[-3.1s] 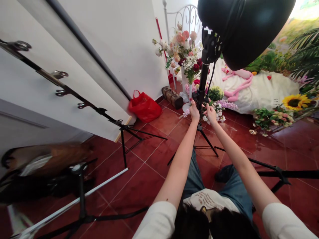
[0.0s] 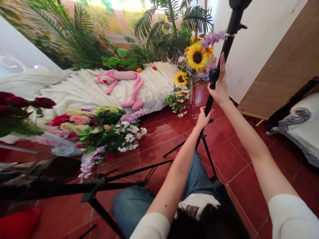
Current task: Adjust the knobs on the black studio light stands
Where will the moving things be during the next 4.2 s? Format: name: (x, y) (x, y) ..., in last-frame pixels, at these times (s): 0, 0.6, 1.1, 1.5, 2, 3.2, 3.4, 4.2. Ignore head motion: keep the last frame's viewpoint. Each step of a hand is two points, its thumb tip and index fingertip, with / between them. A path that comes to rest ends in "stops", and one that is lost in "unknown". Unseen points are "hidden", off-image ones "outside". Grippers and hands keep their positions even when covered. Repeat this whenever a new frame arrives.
black light stand with ZHEYU LED light: (215, 76) (208, 102) (207, 105) (208, 104) (208, 105) (208, 105) (209, 104) (212, 105)
right hand: (207, 84)/(212, 67) (203, 107)/(205, 96) (205, 112)/(207, 97) (212, 125)/(214, 122) (212, 117)/(211, 127) (209, 119)/(210, 123) (209, 120)/(211, 123) (212, 115)/(209, 125)

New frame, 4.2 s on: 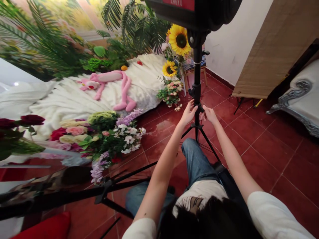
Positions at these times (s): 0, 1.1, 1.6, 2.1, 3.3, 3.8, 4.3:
black light stand with dome reflector lamp: (55, 199) (55, 199) outside outside outside outside outside
black light stand with ZHEYU LED light: (196, 92) (168, 143) stops
left hand: (196, 107)/(195, 104) (10, 216)/(23, 210) (25, 208)/(31, 201) (20, 212)/(29, 203) (20, 211)/(27, 203) (22, 209)/(25, 202) (34, 202)/(21, 202)
right hand: (202, 102)/(201, 114) (124, 154)/(130, 159) unknown

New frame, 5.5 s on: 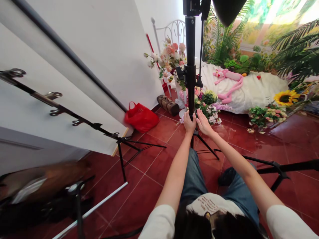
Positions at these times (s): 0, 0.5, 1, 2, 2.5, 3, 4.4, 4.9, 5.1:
black light stand with dome reflector lamp: (191, 76) (190, 76) (191, 77) (191, 76) (192, 77) (191, 78) (211, 120) stops
black light stand with ZHEYU LED light: (302, 166) (302, 166) (302, 166) (302, 166) (302, 166) (302, 166) (302, 166) outside outside
left hand: (193, 114)/(191, 111) (193, 114)/(190, 110) (193, 114)/(190, 110) (193, 114)/(191, 110) (193, 114)/(191, 110) (194, 113)/(191, 110) (318, 159)/(316, 154) outside outside
right hand: (197, 119)/(195, 110) (196, 109)/(193, 103) unknown

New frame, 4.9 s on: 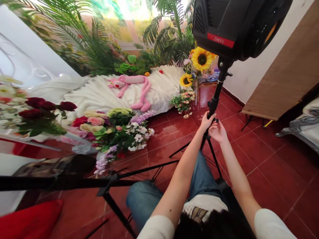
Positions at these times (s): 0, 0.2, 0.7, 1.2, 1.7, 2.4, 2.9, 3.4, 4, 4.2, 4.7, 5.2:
black light stand with ZHEYU LED light: (213, 105) (213, 104) (214, 105) (214, 105) (214, 104) (216, 88) (217, 80) stops
right hand: (217, 118)/(215, 121) (217, 117)/(216, 121) (215, 118)/(215, 121) (218, 122)/(217, 120) (210, 112)/(212, 107) (211, 97)/(212, 94) (211, 91)/(213, 86) (214, 126)/(214, 120) (215, 118)/(216, 121) (214, 122)/(216, 121) (213, 121)/(214, 123) (213, 120)/(215, 123)

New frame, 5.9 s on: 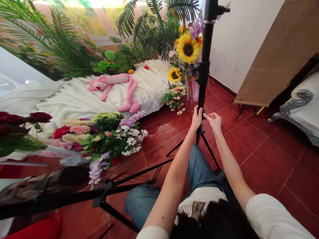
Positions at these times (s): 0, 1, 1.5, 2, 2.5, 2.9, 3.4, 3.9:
black light stand with dome reflector lamp: (50, 202) (50, 202) (50, 202) hidden outside hidden outside outside
black light stand with ZHEYU LED light: (203, 72) (202, 70) (170, 141) stops
left hand: (201, 108)/(202, 106) (159, 158)/(159, 159) (2, 231)/(6, 232) outside/(11, 200) outside/(16, 201) stops
right hand: (204, 113)/(208, 116) (204, 110)/(208, 113) (141, 149)/(143, 148) (21, 191)/(57, 187) (4, 199)/(28, 194) (15, 201)/(38, 196) (23, 198)/(37, 191) (21, 195)/(22, 192)

